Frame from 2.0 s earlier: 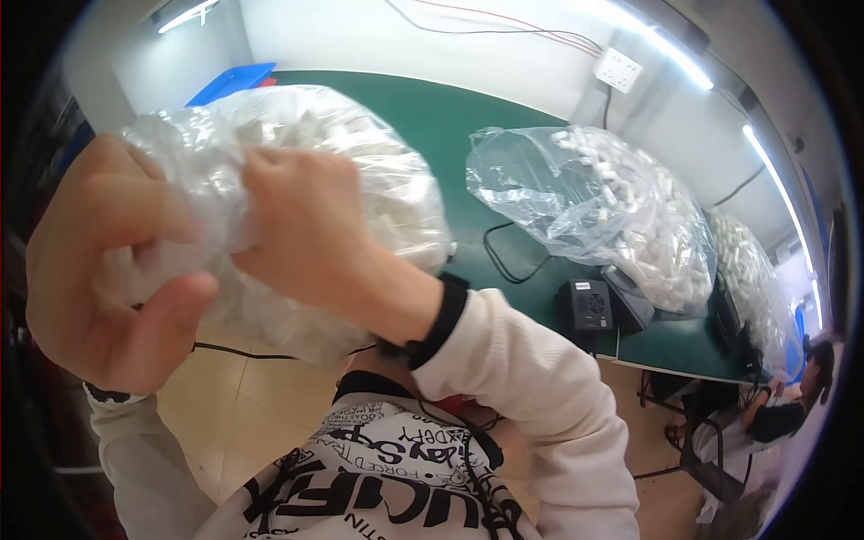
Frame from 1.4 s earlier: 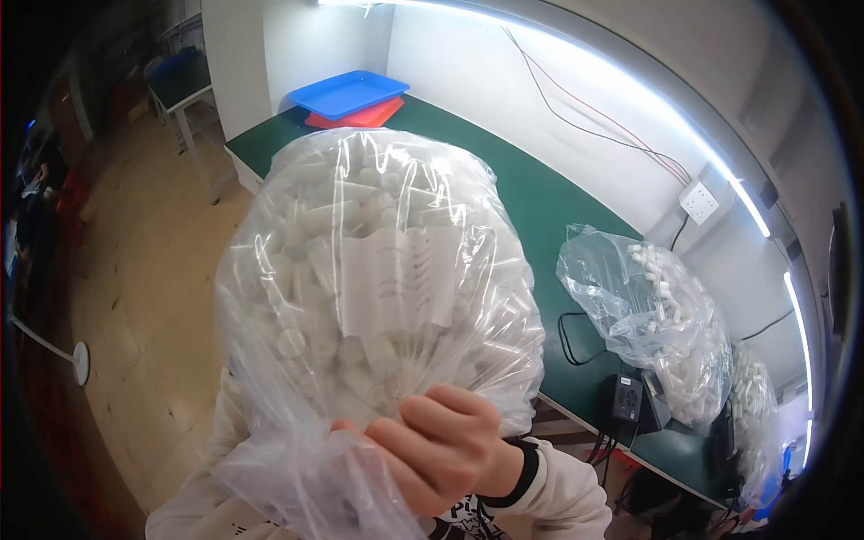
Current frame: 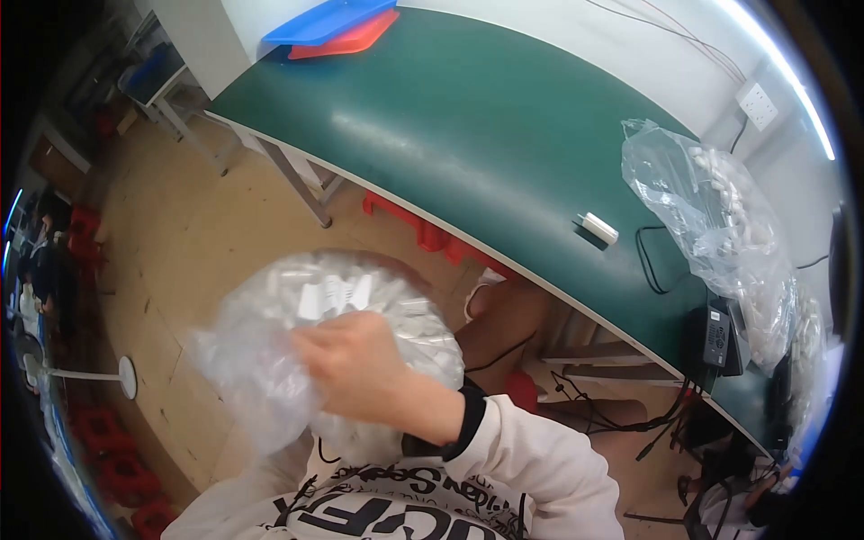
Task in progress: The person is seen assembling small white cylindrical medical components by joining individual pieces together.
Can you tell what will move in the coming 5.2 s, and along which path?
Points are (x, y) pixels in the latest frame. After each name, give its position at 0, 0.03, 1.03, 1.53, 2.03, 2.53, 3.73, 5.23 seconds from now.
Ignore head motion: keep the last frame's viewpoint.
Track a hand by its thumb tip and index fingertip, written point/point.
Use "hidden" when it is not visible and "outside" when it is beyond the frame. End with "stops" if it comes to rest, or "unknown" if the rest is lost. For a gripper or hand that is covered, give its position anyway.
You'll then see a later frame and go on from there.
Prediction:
full plastic bag of white parts with paper label: (337, 337) (342, 333) (418, 297) (439, 297) (437, 287) (438, 289) (451, 286) (466, 279)
left hand: (275, 305)/(294, 288) (276, 301)/(294, 286) (426, 304)/(415, 288) (451, 296)/(445, 288) (426, 273)/(431, 271) (408, 270)/(412, 274) (397, 294)/(397, 253) (429, 314)/(443, 303)
right hand: (303, 381)/(301, 364) (311, 363)/(308, 343) (453, 291)/(454, 273) (496, 293)/(495, 275) (490, 283)/(493, 275) (479, 286)/(479, 276) (513, 307)/(508, 298) (502, 335)/(493, 306)

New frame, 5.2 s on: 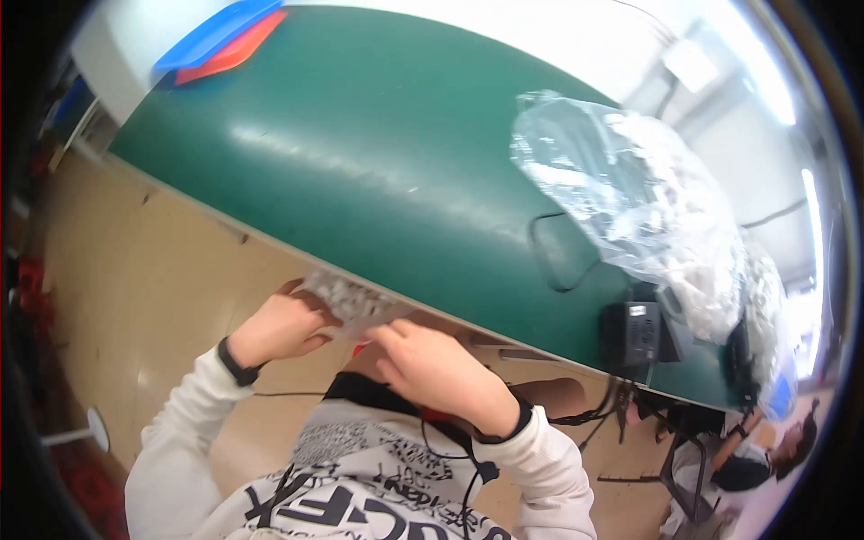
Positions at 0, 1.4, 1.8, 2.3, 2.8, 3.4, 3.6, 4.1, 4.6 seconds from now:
full plastic bag of white parts with paper label: (351, 300) (368, 304) stops
partly filled clear plastic bag of white parts: (641, 202) (659, 189) (660, 180) (663, 183) (546, 128) (546, 128) (546, 128) (665, 196) (636, 172)
left hand: (322, 341)/(334, 327) (472, 92)/(487, 108) (473, 102)/(489, 121) (476, 108)/(489, 126) (455, 89)/(472, 106) (484, 168)/(493, 145) (527, 202)/(554, 155) (516, 161)/(520, 167) (439, 143)/(444, 145)
right hand: (387, 362)/(374, 331) (658, 224)/(670, 214) (623, 193)/(620, 175) (672, 238)/(693, 235) (666, 252)/(678, 242) (729, 166)/(740, 176) (732, 300)/(732, 307) (702, 293)/(710, 309) (683, 247)/(683, 249)

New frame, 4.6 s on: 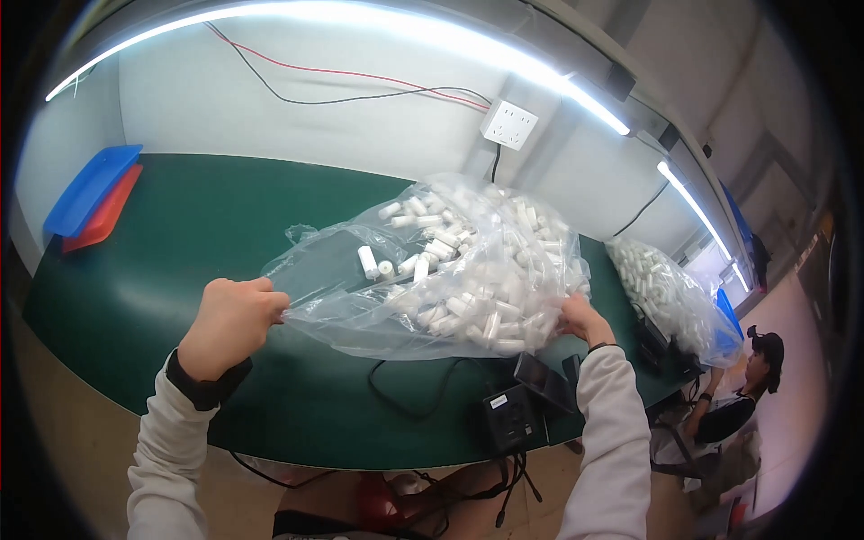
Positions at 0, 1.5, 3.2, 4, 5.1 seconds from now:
partly filled clear plastic bag of white parts: (459, 273) (433, 282) stops
white pronged plug piece: hidden (312, 284) (311, 306) (312, 314) (299, 316)
white pronged plug piece: hidden (328, 303) (367, 287) (371, 292) (321, 291)
left hand: (271, 315)/(274, 316) (314, 298)/(321, 277) (313, 302)/(329, 289) (316, 307)/(334, 296) (304, 280)/(316, 280)
right hand: (545, 299)/(550, 297) (330, 288)/(328, 285) (379, 265)/(364, 294) (374, 267)/(365, 296) (317, 302)/(315, 278)

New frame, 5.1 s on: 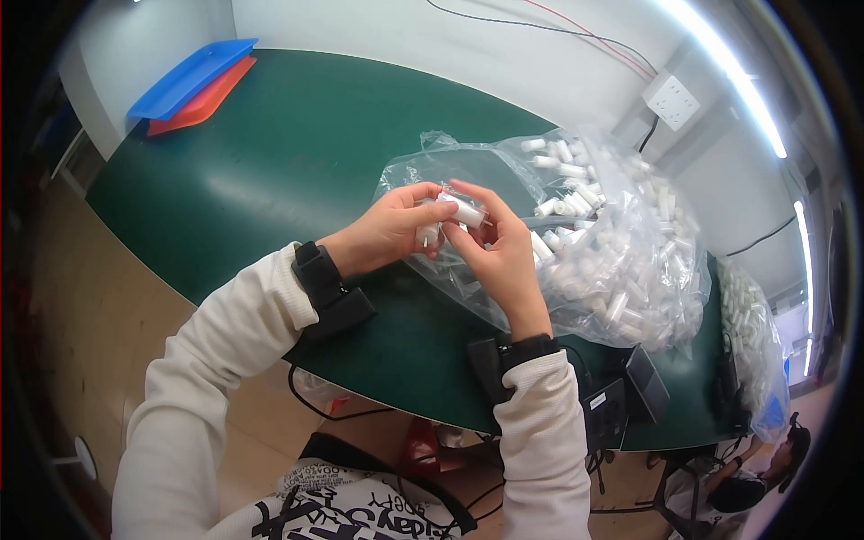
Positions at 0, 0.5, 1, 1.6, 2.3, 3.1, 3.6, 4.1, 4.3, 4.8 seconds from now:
white pronged plug piece: (428, 232) (403, 224) (267, 412) hidden hidden hidden hidden hidden hidden hidden
white pronged plug piece: (462, 211) (436, 192) (314, 403) hidden hidden hidden hidden hidden hidden hidden
white pronged plug piece: hidden hidden hidden hidden hidden hidden (481, 191) (443, 184) (445, 187) (426, 202)
white pronged plug piece: hidden hidden hidden hidden hidden hidden (497, 201) (505, 197) (500, 203) (499, 230)
left hand: (448, 193)/(457, 197) (422, 190)/(426, 189) (292, 397)/(301, 402) (291, 333)/(307, 332) (347, 431)/(334, 410) (426, 136)/(447, 151) (455, 193)/(470, 184) (445, 195)/(438, 183) (444, 200)/(443, 183) (436, 183)/(440, 215)
right hand: (454, 222)/(457, 195) (471, 197)/(461, 193) (485, 199)/(464, 198) (469, 206)/(453, 208) (494, 372)/(499, 363) (533, 243)/(535, 231) (502, 196)/(506, 179) (516, 208)/(520, 211) (518, 204)/(499, 199) (506, 207)/(479, 229)

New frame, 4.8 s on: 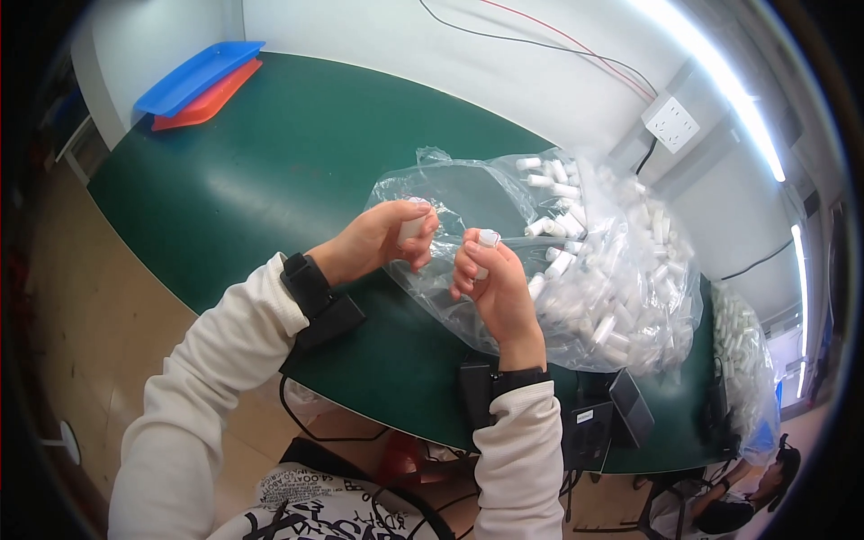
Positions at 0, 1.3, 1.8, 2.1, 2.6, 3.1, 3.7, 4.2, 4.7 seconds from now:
white pronged plug piece: (414, 220) (399, 218) (410, 214) (431, 214) (433, 214) (423, 209) (240, 393) hidden hidden
white pronged plug piece: (485, 251) (476, 265) (499, 266) (476, 258) (494, 258) (456, 252) (238, 426) hidden hidden
left hand: (424, 202)/(427, 233) (400, 186)/(400, 223) (400, 184)/(415, 221) (427, 199)/(447, 203) (436, 214)/(443, 208) (429, 222)/(437, 201) (241, 428)/(269, 395) (270, 368)/(286, 364) (415, 301)/(424, 313)
right hand: (493, 229)/(466, 248) (494, 231)/(468, 268) (506, 243)/(493, 284) (445, 247)/(455, 251) (460, 233)/(459, 235) (455, 278)/(453, 217) (471, 259)/(443, 218) (497, 234)/(497, 210) (505, 274)/(507, 243)

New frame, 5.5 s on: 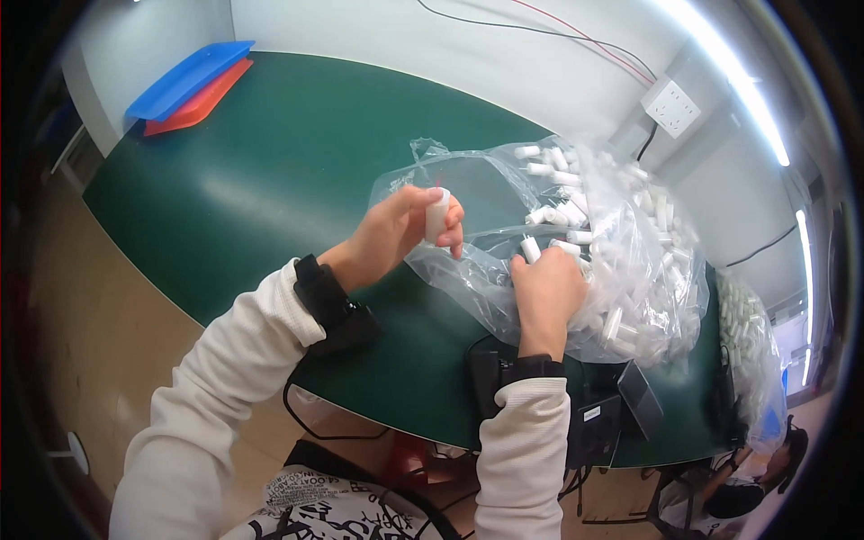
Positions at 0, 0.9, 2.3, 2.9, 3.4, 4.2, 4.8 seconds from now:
white pronged plug piece: (436, 216) (439, 235) (449, 231) (411, 196) (404, 189) (282, 203) hidden
white pronged plug piece: (532, 251) (510, 252) (497, 241) (461, 198) (452, 178) (361, 207) hidden
left hand: (439, 200)/(447, 224) (444, 197)/(442, 244) (448, 188)/(474, 240) (448, 191)/(462, 180) (433, 171)/(450, 180) (321, 200)/(367, 170) (294, 376)/(322, 379)
right hand: (529, 263)/(542, 266) (520, 230)/(505, 255) (536, 224)/(479, 210) (488, 229)/(480, 219) (489, 225)/(486, 215) (469, 225)/(462, 217) (492, 224)/(469, 217)

